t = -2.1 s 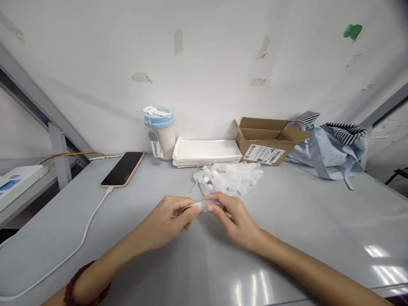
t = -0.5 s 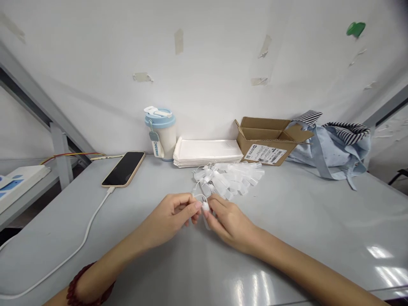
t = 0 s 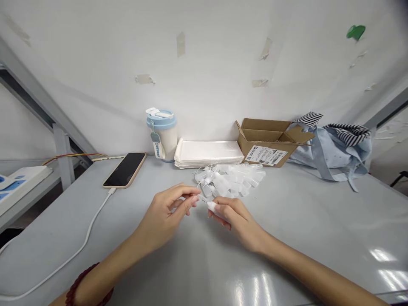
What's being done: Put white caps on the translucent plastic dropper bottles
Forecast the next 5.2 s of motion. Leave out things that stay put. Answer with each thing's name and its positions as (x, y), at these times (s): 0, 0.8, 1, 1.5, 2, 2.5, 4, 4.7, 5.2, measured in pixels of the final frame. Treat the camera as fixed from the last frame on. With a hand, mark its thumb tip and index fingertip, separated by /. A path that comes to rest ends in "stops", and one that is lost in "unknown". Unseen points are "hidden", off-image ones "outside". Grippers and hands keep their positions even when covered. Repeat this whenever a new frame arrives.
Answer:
translucent dropper bottle with white cap: (215, 207) (221, 214) (224, 220) (223, 219) (224, 218) (223, 221) (219, 216) (199, 217) (189, 214)
left hand: (196, 198)/(202, 192) (204, 217)/(211, 219) (203, 217)/(212, 218) (204, 218)/(213, 218) (200, 218)/(208, 223) (200, 223)/(208, 230) (204, 207)/(204, 224) (189, 205)/(182, 220) (180, 200)/(170, 214)
right hand: (215, 206)/(213, 221) (221, 213)/(221, 229) (224, 217)/(222, 232) (222, 217)/(222, 233) (220, 219)/(226, 233) (217, 221)/(223, 234) (214, 217)/(211, 227) (221, 199)/(217, 186) (223, 197)/(217, 186)

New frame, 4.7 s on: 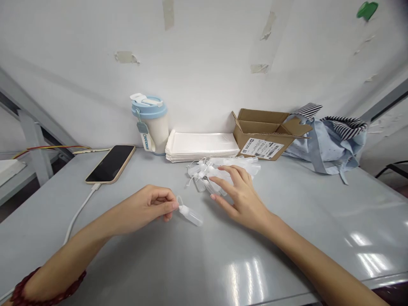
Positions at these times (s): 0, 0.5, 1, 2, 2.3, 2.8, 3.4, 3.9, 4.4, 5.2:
translucent dropper bottle with white cap: (190, 215) (180, 211) (173, 236) stops
translucent dropper bottle with white cap: hidden hidden (225, 179) (215, 194) (215, 194) (214, 199) (214, 200) (215, 204) (212, 206) (211, 207)
left hand: (181, 202)/(173, 217) (171, 197)/(160, 211) (181, 192)/(183, 190) (188, 202)/(194, 206) (187, 202)/(193, 209) (188, 207)/(193, 215) (191, 210)/(194, 214) (193, 212)/(192, 226) (196, 214)/(192, 230) (194, 209)/(188, 226)
right hand: (215, 194)/(210, 180) (218, 192)/(211, 181) (225, 185)/(221, 176) (217, 198)/(212, 191) (216, 197)/(211, 191) (214, 202)/(208, 197) (214, 205)/(208, 200) (214, 208)/(208, 203) (212, 208)/(206, 206) (209, 211)/(203, 207)

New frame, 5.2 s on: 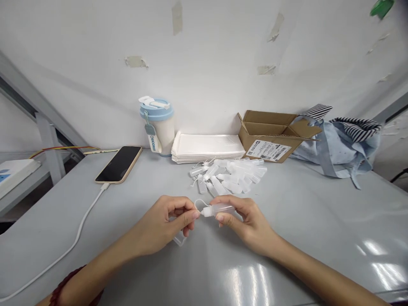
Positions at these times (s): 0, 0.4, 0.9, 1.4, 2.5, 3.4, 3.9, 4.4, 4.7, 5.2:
translucent dropper bottle with white cap: (217, 209) (206, 195) (185, 217) (186, 221) (182, 231) stops
translucent dropper bottle with white cap: hidden hidden hidden (229, 183) (220, 196) (222, 200) (220, 204) (217, 209) (219, 210) (221, 212)
left hand: (200, 211)/(194, 228) (187, 198)/(183, 212) (177, 197)/(168, 212) (186, 215)/(186, 210) (192, 197)/(193, 207) (195, 202)/(194, 212) (195, 207)/(195, 220) (195, 208)/(195, 219) (194, 213)/(198, 214) (196, 211)/(197, 220)
right hand: (215, 214)/(209, 209) (217, 204)/(214, 186) (213, 205)/(212, 195) (232, 187)/(226, 183) (227, 196)/(225, 196) (228, 199)/(229, 202) (226, 202)/(224, 205) (218, 211)/(214, 213) (217, 212)/(210, 215) (216, 217)/(208, 211)

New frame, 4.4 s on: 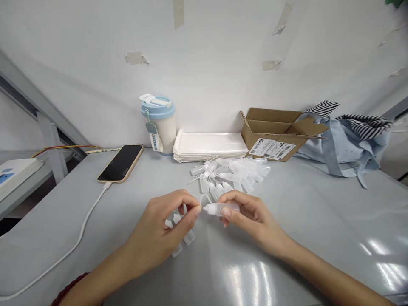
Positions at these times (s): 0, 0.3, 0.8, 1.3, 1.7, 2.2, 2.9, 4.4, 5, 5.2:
translucent dropper bottle with white cap: (221, 209) (224, 211) (225, 212) (225, 213) (228, 212) (225, 212) (197, 221) (194, 228) stops
translucent dropper bottle with white cap: hidden hidden hidden hidden hidden hidden hidden (228, 181) (224, 192) (222, 196)
left hand: (199, 208)/(199, 219) (198, 213)/(202, 214) (199, 211)/(201, 220) (203, 210)/(203, 223) (202, 206)/(203, 220) (203, 209)/(203, 224) (186, 199)/(182, 215) (199, 211)/(204, 208) (195, 200)/(199, 205) (197, 203)/(200, 208)
right hand: (222, 211)/(218, 213) (221, 212)/(213, 215) (220, 217)/(212, 211) (220, 218)/(212, 209) (221, 215)/(214, 207) (219, 216)/(212, 209) (211, 219)/(208, 199) (235, 186)/(229, 180) (233, 189)/(226, 188) (232, 191)/(224, 192)

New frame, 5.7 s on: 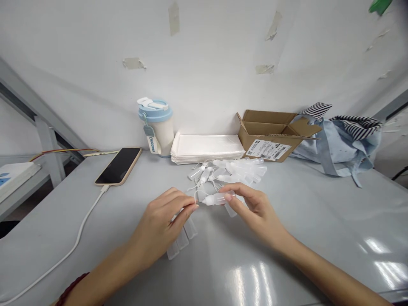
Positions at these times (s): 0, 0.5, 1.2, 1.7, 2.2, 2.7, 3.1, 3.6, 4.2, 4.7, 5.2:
translucent dropper bottle with white cap: (218, 199) (218, 202) (218, 200) (218, 203) (218, 207) (217, 206) (217, 204) (216, 209) (216, 208) (217, 210) (216, 213)
left hand: (193, 204)/(198, 209) (195, 207)/(200, 211) (194, 207)/(199, 209) (193, 209)/(200, 214) (192, 214)/(202, 218) (192, 210)/(202, 212) (193, 209)/(198, 209) (196, 209)/(203, 217) (196, 207)/(199, 201) (194, 206)/(198, 214) (193, 205)/(195, 213)
right hand: (227, 195)/(219, 196) (225, 202)/(216, 198) (225, 198)/(217, 195) (225, 200)/(216, 200) (224, 205)/(215, 206) (223, 205)/(213, 207) (222, 203)/(213, 203) (221, 206)/(212, 209) (215, 210)/(209, 209) (217, 212)/(209, 213) (214, 220)/(210, 208)

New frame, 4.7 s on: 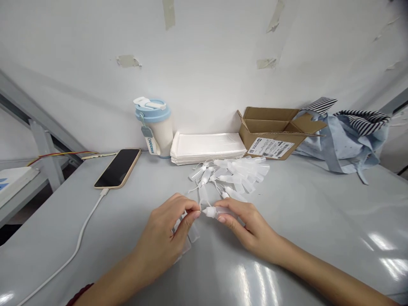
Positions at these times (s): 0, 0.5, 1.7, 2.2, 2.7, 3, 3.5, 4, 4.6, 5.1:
translucent dropper bottle with white cap: (219, 212) (219, 215) hidden (195, 233) stops
translucent dropper bottle with white cap: hidden hidden (228, 205) (219, 214) (218, 212) (218, 212) (219, 211) (219, 212) (218, 218) (220, 212)
left hand: (196, 209)/(200, 217) (195, 209)/(197, 217) (205, 235)/(206, 242) (192, 195)/(193, 206) (198, 203)/(200, 218) (199, 204)/(200, 219) (199, 205)/(201, 220) (200, 205)/(201, 219) (200, 215)/(201, 228) (197, 209)/(205, 213)
right hand: (220, 216)/(212, 216) (217, 224)/(212, 211) (225, 205)/(222, 198) (219, 218)/(213, 212) (222, 211)/(209, 210) (221, 210)/(209, 209) (222, 209)/(211, 211) (221, 209)/(211, 212) (219, 217)/(212, 221) (218, 215)/(212, 209)

